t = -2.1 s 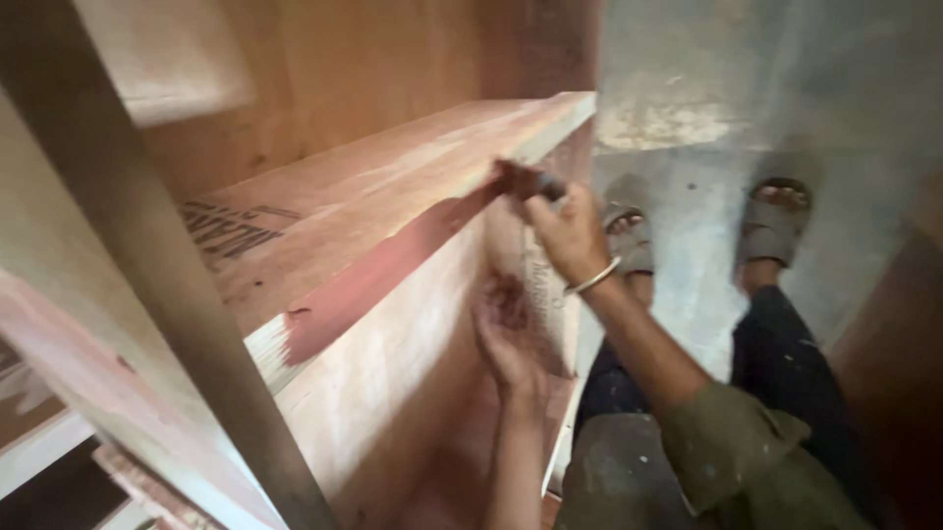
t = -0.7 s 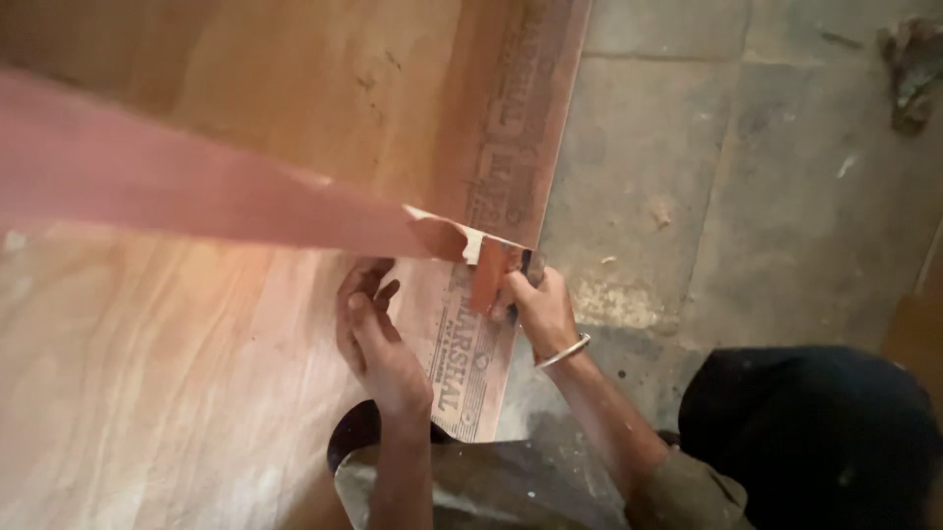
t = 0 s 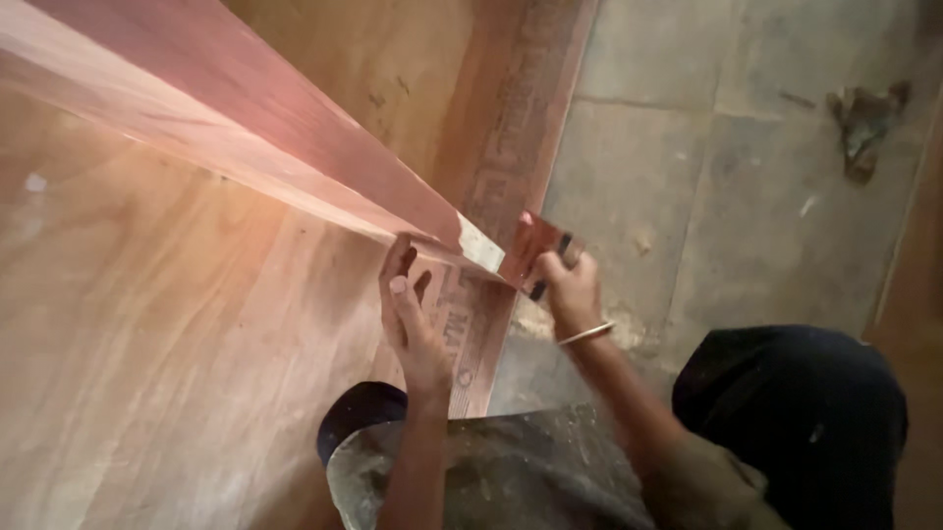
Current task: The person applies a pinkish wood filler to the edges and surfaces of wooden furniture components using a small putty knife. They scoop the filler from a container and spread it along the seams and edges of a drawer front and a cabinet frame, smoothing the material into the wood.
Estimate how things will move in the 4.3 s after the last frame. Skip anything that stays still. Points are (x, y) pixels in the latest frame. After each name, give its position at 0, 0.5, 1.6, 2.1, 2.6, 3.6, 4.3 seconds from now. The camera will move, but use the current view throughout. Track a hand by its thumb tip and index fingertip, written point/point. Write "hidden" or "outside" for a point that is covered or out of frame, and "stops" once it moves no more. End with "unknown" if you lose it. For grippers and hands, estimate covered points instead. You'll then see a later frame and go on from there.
flat metal putty knife: (533, 252) (486, 279) (508, 270) (519, 270) (536, 263) (508, 259) (507, 281)
left hand: (394, 281)/(400, 240) (400, 297)/(412, 245) (437, 290)/(444, 255) (426, 291)/(442, 252) (439, 289)/(445, 256) (419, 287)/(453, 250) (452, 291)/(459, 260)
right hand: (539, 255)/(524, 235) (497, 292)/(495, 265) (499, 280)/(509, 256) (523, 265)/(513, 264) (544, 261)/(529, 250) (510, 261)/(495, 255) (497, 294)/(503, 269)

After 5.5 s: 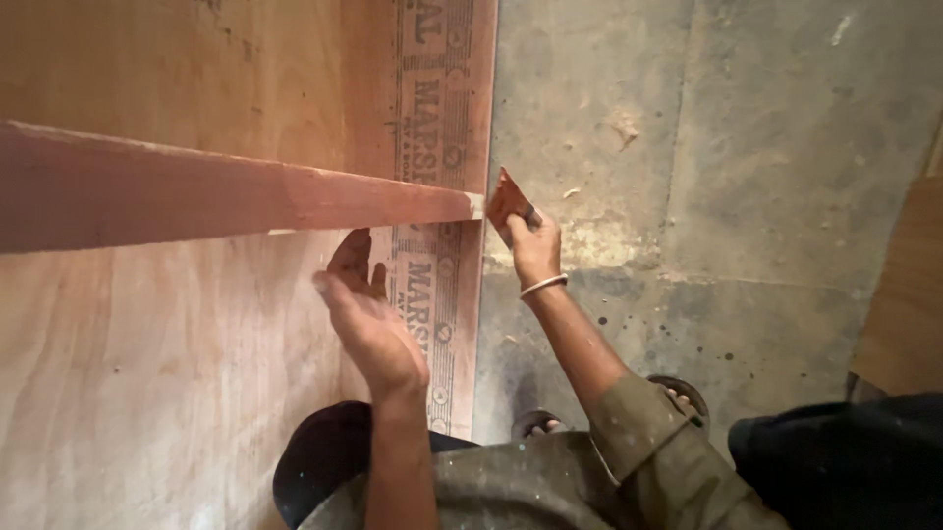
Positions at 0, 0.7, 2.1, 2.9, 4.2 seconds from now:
flat metal putty knife: (510, 205) (500, 215) (602, 220) hidden hidden
left hand: (316, 281)/(356, 229) (413, 256)/(421, 221) (396, 383)/(413, 324) unknown
right hand: (509, 218)/(503, 206) (504, 204)/(499, 217) (608, 209)/(578, 142) unknown

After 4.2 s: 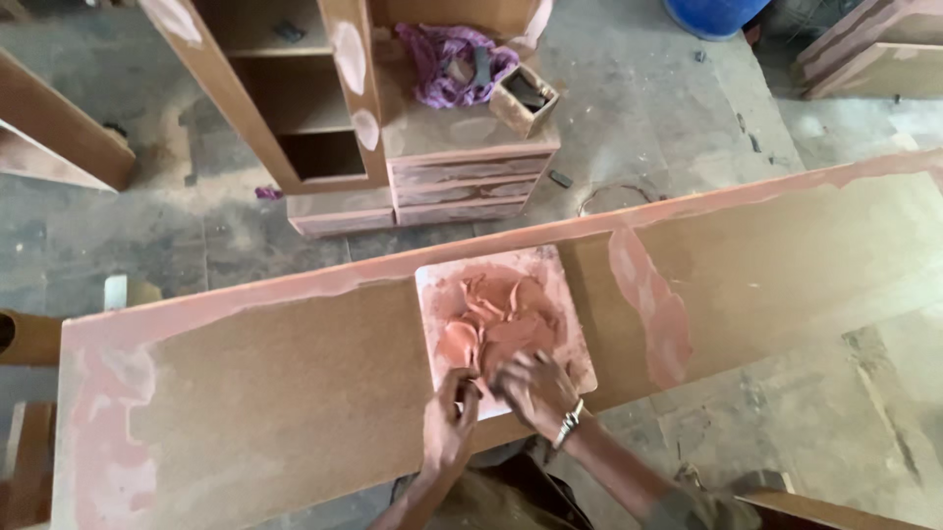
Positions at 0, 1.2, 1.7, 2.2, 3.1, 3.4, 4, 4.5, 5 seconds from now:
flat metal putty knife: (508, 374) outside outside (922, 186) (927, 156) (938, 182) (935, 162) outside (926, 205)
left hand: (470, 391)/(471, 378) outside outside outside outside outside outside outside outside
right hand: (504, 386)/(498, 382) outside outside (930, 196)/(921, 194) (929, 165)/(926, 149) (941, 187)/(935, 173) (939, 169)/(934, 153) outside (933, 212)/(922, 199)

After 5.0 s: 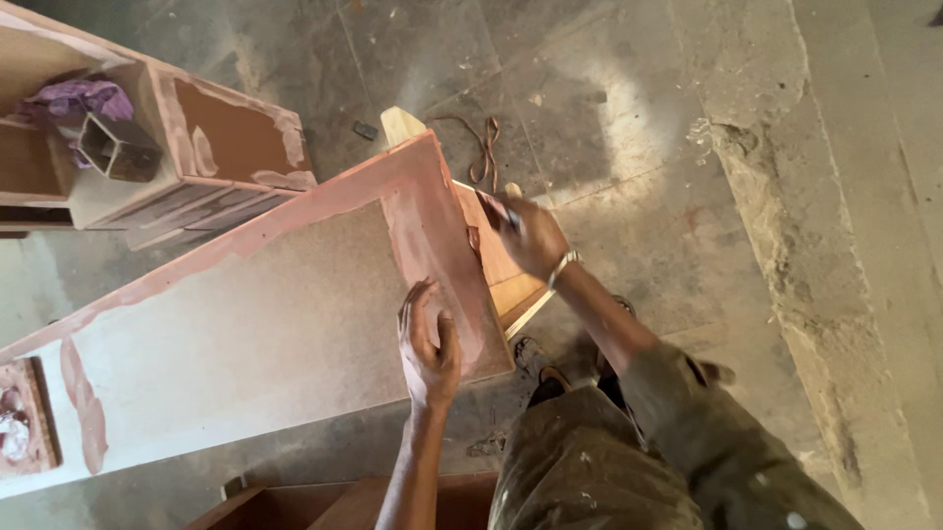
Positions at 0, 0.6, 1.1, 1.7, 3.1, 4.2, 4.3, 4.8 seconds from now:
flat metal putty knife: (497, 212) (523, 344) (546, 273) (488, 207) (437, 164) (453, 241) (486, 259) (476, 140)
left hand: (442, 311)/(432, 284) (435, 313)/(431, 285) (430, 319)/(424, 294) (427, 326)/(423, 301) (423, 339)/(414, 316) (412, 335)/(380, 299) (399, 319)/(388, 308) (399, 261)/(368, 227)
right hand: (509, 223)/(493, 201) (537, 352)/(506, 332) (547, 269)/(548, 268) (484, 208)/(469, 201) (439, 167)/(440, 161) (485, 247)/(444, 242) (492, 273)/(465, 256) (483, 140)/(458, 126)

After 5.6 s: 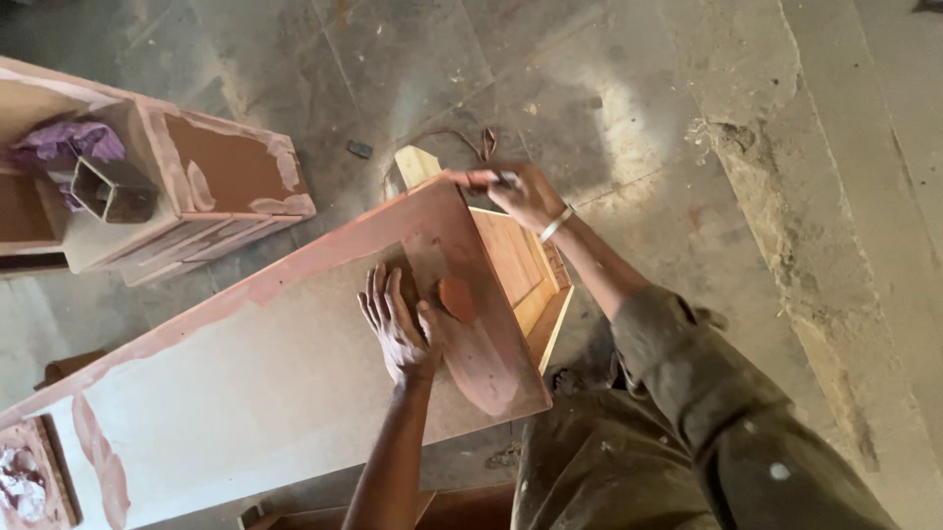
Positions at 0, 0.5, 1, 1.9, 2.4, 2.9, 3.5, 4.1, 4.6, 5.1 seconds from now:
flat metal putty knife: (477, 181) (552, 355) (578, 339) (540, 418) (513, 409) (506, 419) (542, 413) (472, 420) (480, 420) (410, 432)
left hand: (424, 300)/(395, 271) (417, 294)/(392, 267) (417, 300)/(393, 271) (442, 340)/(437, 297) (469, 380)/(483, 349) (465, 379)/(481, 349) (465, 376)/(483, 351) (458, 380)/(483, 355) (458, 378)/(483, 353) (459, 368)/(484, 346)
right hand: (487, 186)/(461, 172) (560, 358)/(537, 345) (574, 344)/(563, 325) (549, 435)/(528, 407) (497, 409)/(500, 401) (506, 428)/(517, 413) (539, 407)/(552, 400) (466, 420)/(478, 405) (472, 417)/(481, 404) (404, 433)/(412, 425)

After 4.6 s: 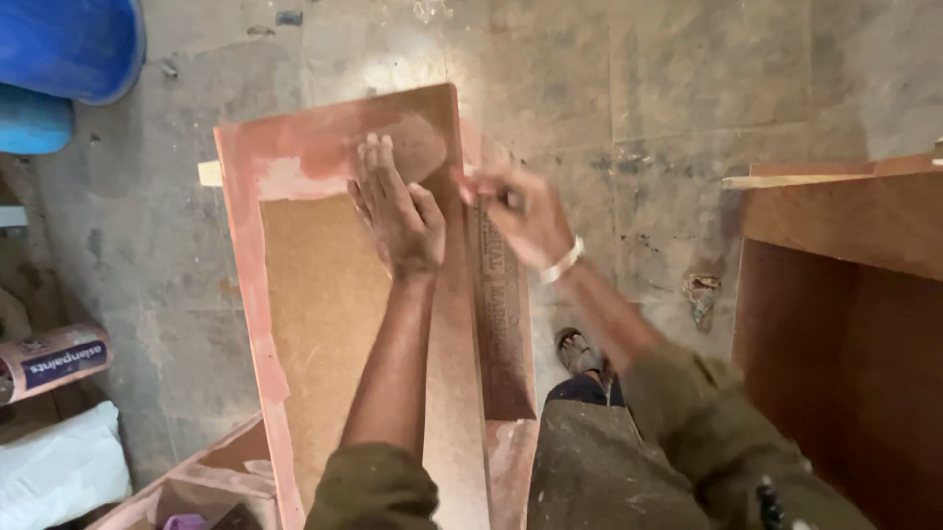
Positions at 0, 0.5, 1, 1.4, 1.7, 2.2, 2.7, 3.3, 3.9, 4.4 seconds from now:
flat metal putty knife: (486, 191) (488, 290) (492, 284) (511, 338) (512, 335) (505, 472) (521, 437) (528, 529) (507, 500) outside
left hand: (414, 185)/(383, 137) (408, 185)/(380, 137) (410, 180)/(384, 135) (415, 271)/(390, 237) (438, 393)/(420, 356) (435, 399)/(418, 362) (453, 492)/(432, 460) (453, 483)/(433, 452) (449, 467)/(434, 440) outside
right hand: (480, 199)/(465, 181) (487, 300)/(478, 283) (490, 287)/(471, 269) (514, 363)/(503, 354) (511, 346)/(501, 331) (522, 481)/(494, 462) (518, 443)/(507, 428) outside (512, 502)/(495, 490) outside

